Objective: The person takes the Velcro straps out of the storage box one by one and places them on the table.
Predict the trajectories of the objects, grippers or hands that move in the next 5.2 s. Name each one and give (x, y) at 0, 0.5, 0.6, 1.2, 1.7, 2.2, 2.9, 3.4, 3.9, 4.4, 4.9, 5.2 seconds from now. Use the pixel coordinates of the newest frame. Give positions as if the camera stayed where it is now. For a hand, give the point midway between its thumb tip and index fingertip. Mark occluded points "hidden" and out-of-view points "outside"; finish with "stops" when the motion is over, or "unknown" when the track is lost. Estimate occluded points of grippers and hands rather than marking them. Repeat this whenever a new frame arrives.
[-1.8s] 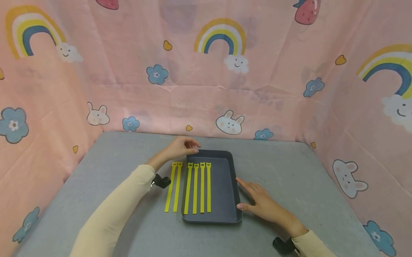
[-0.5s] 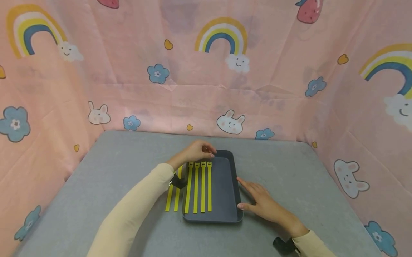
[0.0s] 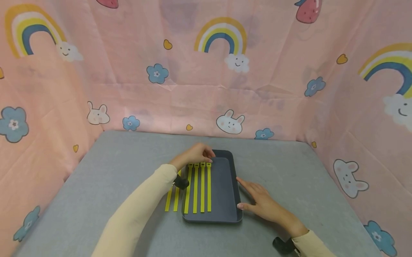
yellow Velcro strap: (209, 188) (209, 188) (209, 188) (209, 187) (212, 188) (217, 189) (217, 188) (217, 189) (218, 189) (219, 188) (220, 187) (221, 186)
left hand: (219, 159) (218, 163) (218, 163) (217, 164) (219, 165) (223, 165) (223, 166) (223, 166) (224, 166) (224, 166) (226, 162) (226, 160)

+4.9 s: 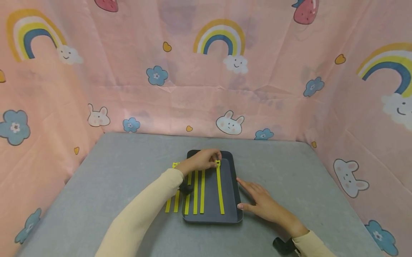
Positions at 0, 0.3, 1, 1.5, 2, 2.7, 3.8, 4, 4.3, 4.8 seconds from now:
yellow Velcro strap: (220, 188) (221, 186) (222, 183) (222, 180) (218, 175) (200, 162) (165, 169) (159, 176) (158, 182) (162, 186)
left hand: (225, 162) (226, 161) (228, 157) (229, 155) (225, 150) (201, 136) (172, 142) (169, 146) (170, 154) (174, 159)

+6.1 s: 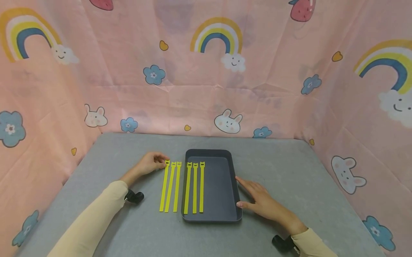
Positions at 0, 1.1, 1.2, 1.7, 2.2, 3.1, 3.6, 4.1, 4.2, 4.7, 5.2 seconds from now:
left hand: (174, 162) (174, 163) (174, 163) (174, 160) (182, 148) (209, 155) (212, 159) (214, 161) (214, 161) (215, 167) (217, 169)

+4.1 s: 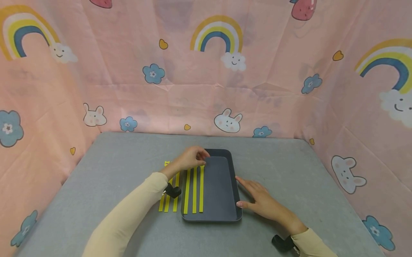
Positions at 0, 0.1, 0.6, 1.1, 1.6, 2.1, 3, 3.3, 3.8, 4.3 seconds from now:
yellow Velcro strap: (202, 187) (202, 187) (202, 187) (202, 187) (208, 187) (212, 187) stops
left hand: (214, 160) (214, 161) (215, 166) (217, 169) (223, 169) (225, 167) (221, 162) stops

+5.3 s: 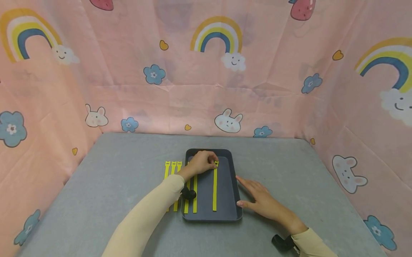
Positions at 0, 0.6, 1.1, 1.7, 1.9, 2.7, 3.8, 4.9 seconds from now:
yellow Velcro strap: (215, 186) (217, 185) (217, 183) (215, 179) (214, 177) (207, 164) (172, 165) (153, 188)
left hand: (223, 164) (225, 161) (225, 156) (225, 152) (224, 150) (215, 138) (177, 138) (165, 161)

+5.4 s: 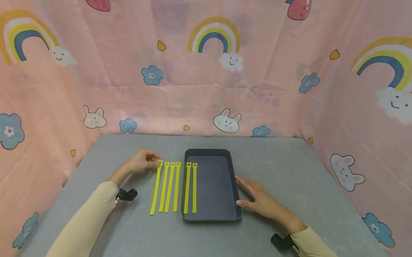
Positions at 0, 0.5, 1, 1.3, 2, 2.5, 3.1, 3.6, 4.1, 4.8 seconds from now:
left hand: (167, 162) (168, 162) (169, 163) (168, 164) (168, 161) (185, 149) (210, 165) (213, 171) (214, 174) (221, 174)

